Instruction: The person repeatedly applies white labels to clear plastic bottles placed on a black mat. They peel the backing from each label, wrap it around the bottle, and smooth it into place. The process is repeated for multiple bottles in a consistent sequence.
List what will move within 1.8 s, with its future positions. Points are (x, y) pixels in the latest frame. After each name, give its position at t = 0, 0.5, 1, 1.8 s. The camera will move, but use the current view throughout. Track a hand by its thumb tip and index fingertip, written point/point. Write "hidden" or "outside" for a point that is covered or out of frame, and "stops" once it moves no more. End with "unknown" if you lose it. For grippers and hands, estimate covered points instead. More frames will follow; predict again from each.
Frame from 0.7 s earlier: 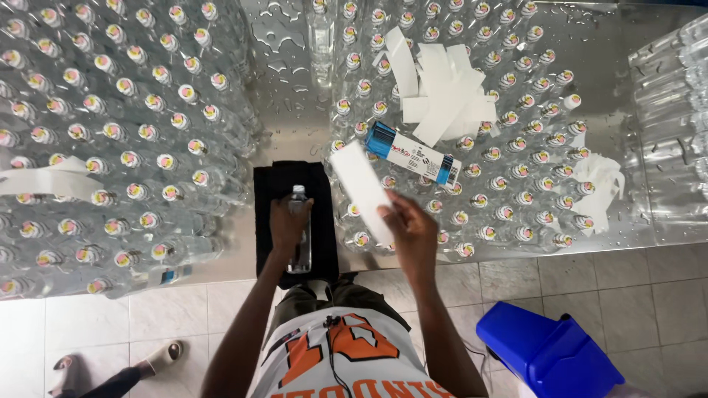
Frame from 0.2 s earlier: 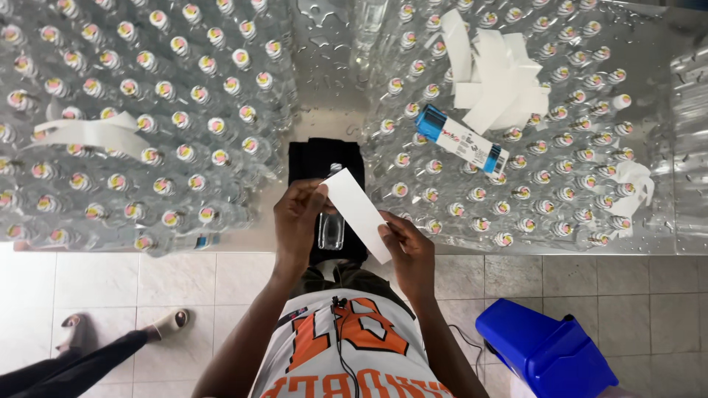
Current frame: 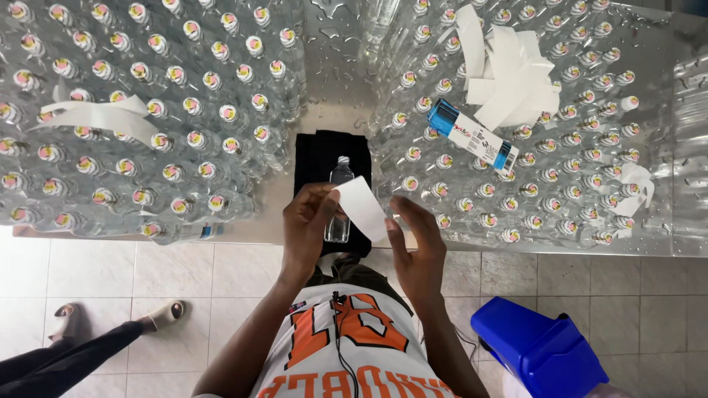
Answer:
white label with backing: (366, 210) (363, 235) (366, 245) (369, 232)
left hand: (332, 191)/(339, 185) (338, 221)/(343, 209) (349, 225)/(348, 218) (342, 209)/(348, 202)
right hand: (389, 220)/(392, 202) (345, 236)/(359, 209) (350, 240)/(358, 223) (377, 222)/(378, 221)

